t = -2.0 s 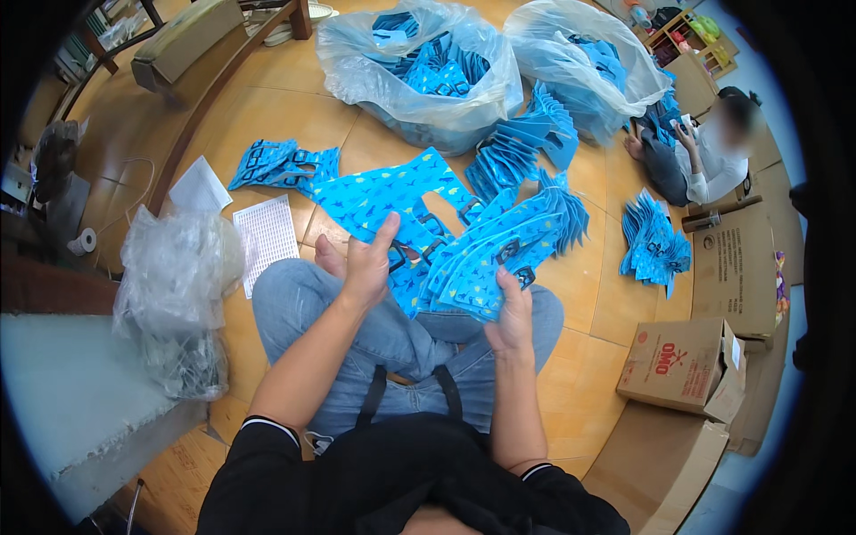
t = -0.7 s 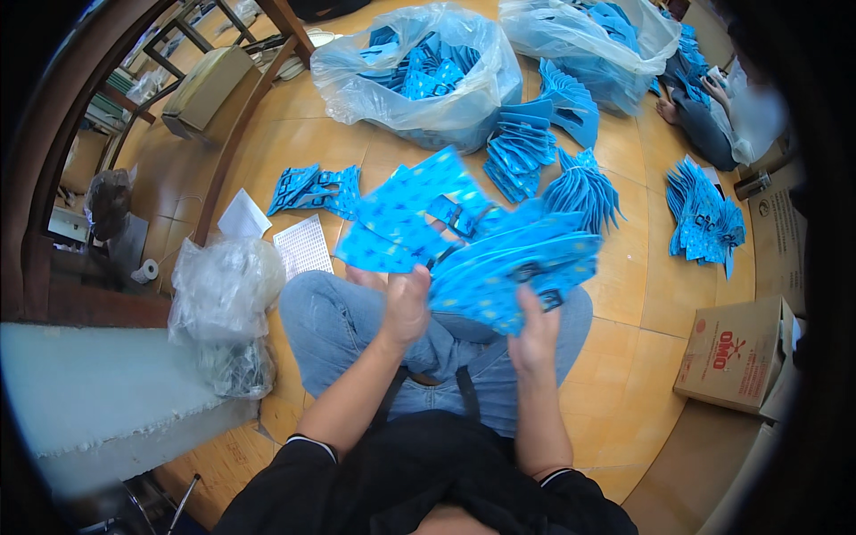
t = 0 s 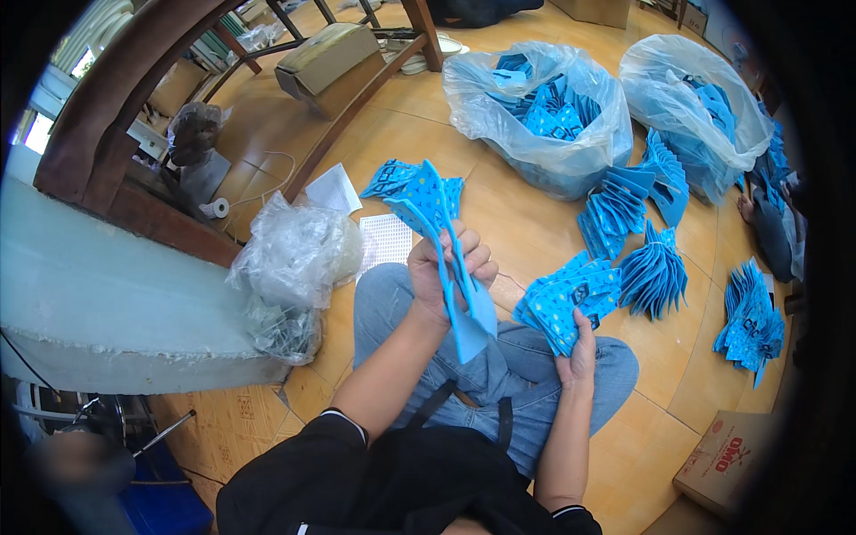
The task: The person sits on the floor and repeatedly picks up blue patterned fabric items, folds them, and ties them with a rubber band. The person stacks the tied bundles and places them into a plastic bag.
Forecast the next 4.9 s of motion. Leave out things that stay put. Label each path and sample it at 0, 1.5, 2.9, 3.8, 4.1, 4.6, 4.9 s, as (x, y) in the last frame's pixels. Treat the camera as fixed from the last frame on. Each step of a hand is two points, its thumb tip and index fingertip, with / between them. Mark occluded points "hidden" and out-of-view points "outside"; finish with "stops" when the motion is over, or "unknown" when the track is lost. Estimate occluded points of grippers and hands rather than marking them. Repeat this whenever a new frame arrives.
small stack of buckled blue fabric pieces: (448, 261) (517, 231) (535, 256) stops
stack of blue patterned strap pieces: (567, 300) (604, 298) (619, 372) (631, 370) stops
blue patterned two-strap piece: hidden hidden hidden (542, 298) (498, 310) (480, 286) (474, 297)
blue patterned piece with two buckles: (586, 302) (597, 310) (644, 414) (618, 379) (582, 358) (569, 352) (573, 349)
left hand: (435, 244)/(437, 246) (501, 240)/(508, 234) (586, 400)/(575, 389) (507, 265)/(514, 272) (476, 248)/(486, 257) (449, 240)/(458, 243) (450, 245)/(457, 248)
right hand: (578, 312)/(572, 296) (597, 313)/(593, 295) (682, 401)/(683, 396) (654, 356)/(658, 341) (603, 329)/(600, 310) (596, 326)/(590, 305) (595, 325)/(592, 301)

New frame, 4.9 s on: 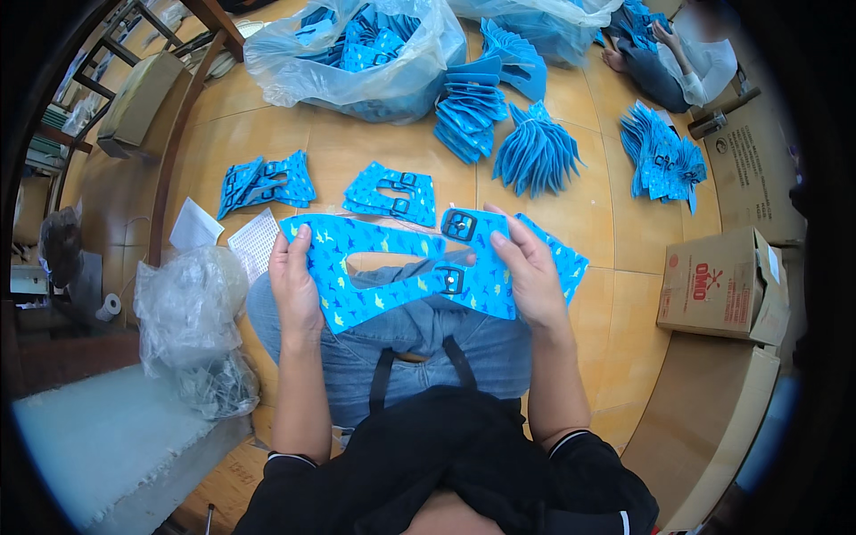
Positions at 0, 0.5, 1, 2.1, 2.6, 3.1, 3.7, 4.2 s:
blue patterned two-strap piece: (354, 265) (368, 276) (373, 276) (395, 280) (439, 237) (457, 223) (437, 258) (425, 258)
blue patterned piece with two buckles: (484, 265) (474, 276) (467, 287) (347, 200) (351, 215) (308, 219) (323, 224) (315, 233)
left hand: (303, 227)/(313, 226) (329, 227)/(337, 227) (332, 227)/(340, 229) (345, 228)/(340, 218) (348, 246)/(345, 225) (325, 251)/(323, 220) (329, 256)/(331, 243) (322, 261)/(321, 245)
right hand: (495, 231)/(481, 208) (487, 244)/(470, 223) (462, 276)/(447, 245) (476, 247)/(489, 201) (466, 249)/(457, 238) (483, 244)/(476, 232) (461, 263)/(439, 254) (454, 262)/(436, 261)

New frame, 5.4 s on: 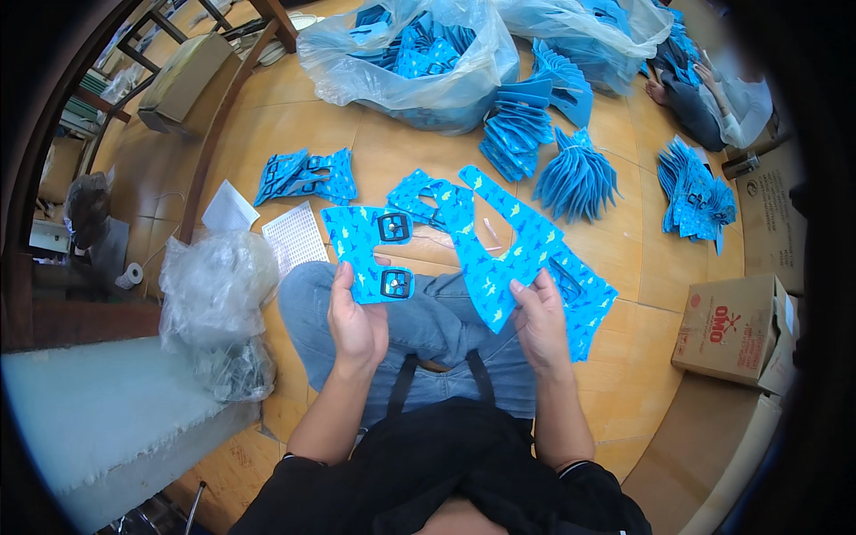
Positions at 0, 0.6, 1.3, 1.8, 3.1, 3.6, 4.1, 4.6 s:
blue patterned two-strap piece: (506, 251) (533, 253) (504, 247) (468, 259) (447, 248) (388, 237) (390, 242) (387, 244)
blue patterned piece with two buckles: (364, 251) (376, 266) (390, 264) (367, 246) (514, 220) (559, 272) (525, 285) (517, 283)
left hand: (348, 264)/(368, 247) (393, 280)/(381, 250) (407, 279)/(405, 258) (397, 267)/(388, 246) (429, 280)/(429, 258) (379, 262)/(384, 248) (376, 268)/(383, 249) (344, 257)/(377, 249)
right hand: (514, 279)/(511, 256) (519, 276)/(509, 265) (483, 283)/(468, 279) (507, 281)/(503, 266) (538, 252)/(532, 243) (590, 245)/(578, 239) (541, 255)/(531, 247) (539, 259)/(526, 235)

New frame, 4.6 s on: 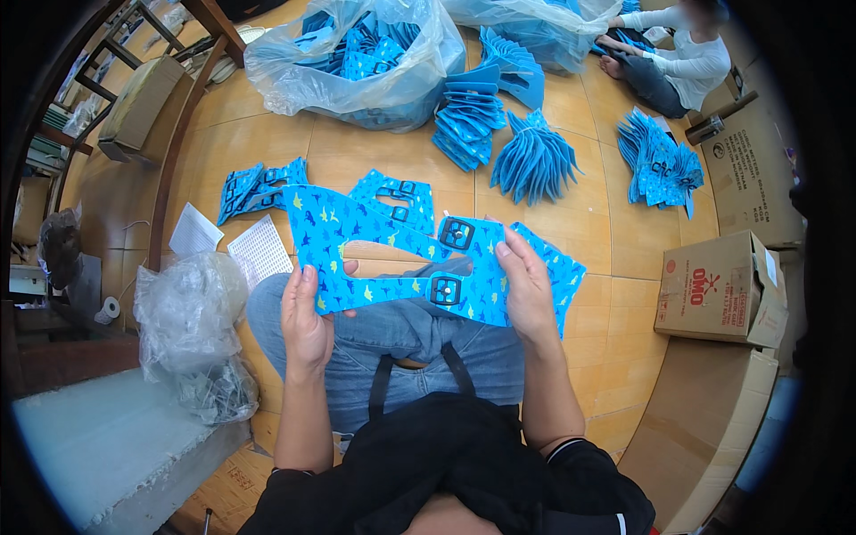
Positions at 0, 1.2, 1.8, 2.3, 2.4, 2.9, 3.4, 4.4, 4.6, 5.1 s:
stack of blue patterned strap pieces: (558, 274) (558, 274) (558, 274) (558, 274) (558, 274) (558, 274) (558, 274) (543, 288) (545, 286) (606, 289)
blue patterned two-strap piece: (342, 249) (337, 248) (338, 251) (338, 248) (339, 248) (338, 249) (325, 246) (336, 250) (339, 248) (344, 247)
blue patterned piece with two buckles: (479, 272) (486, 269) (485, 270) (484, 270) (484, 271) (483, 272) (445, 267) (396, 277) (402, 275) (404, 271)
left hand: (302, 266)/(334, 255) (308, 268)/(331, 248) (304, 271)/(329, 244) (303, 272)/(330, 245) (300, 268)/(327, 246) (297, 269)/(326, 249) (328, 276)/(325, 249) (367, 286)/(368, 275) (369, 282)/(371, 272) (372, 280)/(376, 269)
right hand: (499, 245)/(482, 222) (504, 245)/(490, 221) (505, 244)/(489, 224) (503, 246)/(489, 222) (501, 246)/(488, 223) (500, 246)/(487, 223) (475, 267)/(473, 252) (561, 299)/(570, 303) (569, 299)/(572, 301) (625, 296)/(622, 297)

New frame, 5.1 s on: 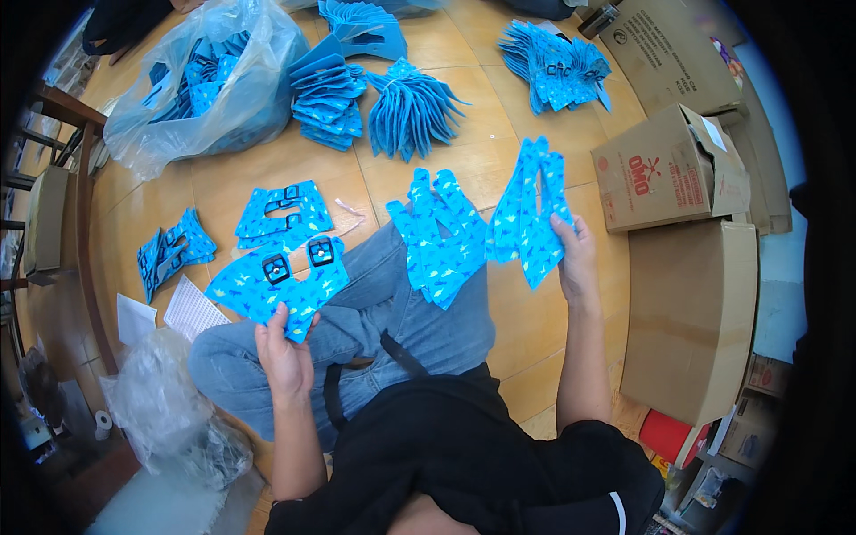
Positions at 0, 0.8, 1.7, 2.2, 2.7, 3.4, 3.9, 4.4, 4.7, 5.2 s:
stack of blue patterned strap pieces: (527, 217) (441, 234) (489, 243) (543, 237) (431, 257) (366, 176) (350, 176) (441, 152) (440, 154) (370, 158)
blue patterned two-strap piece: (241, 285) (236, 305) (235, 307) (234, 304) (161, 279) (158, 280) (155, 288) stops
blue patterned piece with two buckles: (305, 282) (293, 293) (290, 296) (290, 294) (202, 270) (198, 262) (192, 267) stops
left hand: (278, 306)/(280, 291) (282, 319)/(272, 294) (278, 320)/(269, 297) (276, 316)/(270, 294) (180, 283)/(177, 272) (190, 283)/(186, 272) (186, 288)/(182, 278) stops
right hand: (553, 216)/(551, 217) (456, 219)/(472, 192) (507, 226)/(510, 208) (532, 210)/(524, 198) (442, 228)/(453, 203) (374, 158)/(371, 148) (375, 158)/(368, 156) (420, 138)/(396, 141) (417, 139)/(388, 142) (391, 146)/(381, 143)

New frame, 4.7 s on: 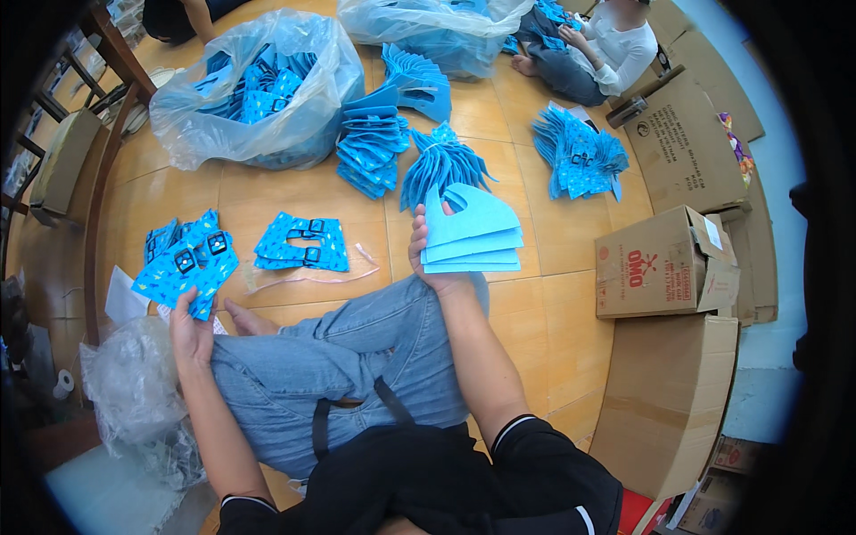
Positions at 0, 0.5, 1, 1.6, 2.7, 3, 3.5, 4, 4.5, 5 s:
stack of blue patterned strap pieces: (471, 230) (406, 217) (395, 218) (403, 219) (401, 220) (345, 255) (319, 265) (305, 266) (297, 261) (296, 269)
blue patterned two-strap piece: (163, 273) (162, 276) (163, 275) (174, 273) (168, 272) (200, 264) (207, 260) (220, 266) (223, 253) (248, 260)
blue patterned piece with two buckles: (205, 269) (207, 271) (208, 274) (218, 269) (224, 272) (257, 268) (245, 283) hidden hidden hidden
left hand: (190, 288)/(192, 278) (193, 288)/(190, 277) (191, 286)/(190, 277) (193, 279)/(199, 268) (195, 277)/(194, 263) (225, 277)/(223, 260) (211, 270)/(231, 257) (239, 277)/(234, 254) (219, 270)/(251, 251) (257, 282)/(268, 268)
right hand: (447, 207)/(423, 205) (422, 208)/(413, 202) (414, 212)/(409, 203) (411, 212)/(403, 206) (411, 216)/(404, 209) (356, 241)/(337, 238) (338, 251)/(320, 251) (319, 256)/(313, 251) (314, 247)/(306, 236) (309, 251)/(301, 246)

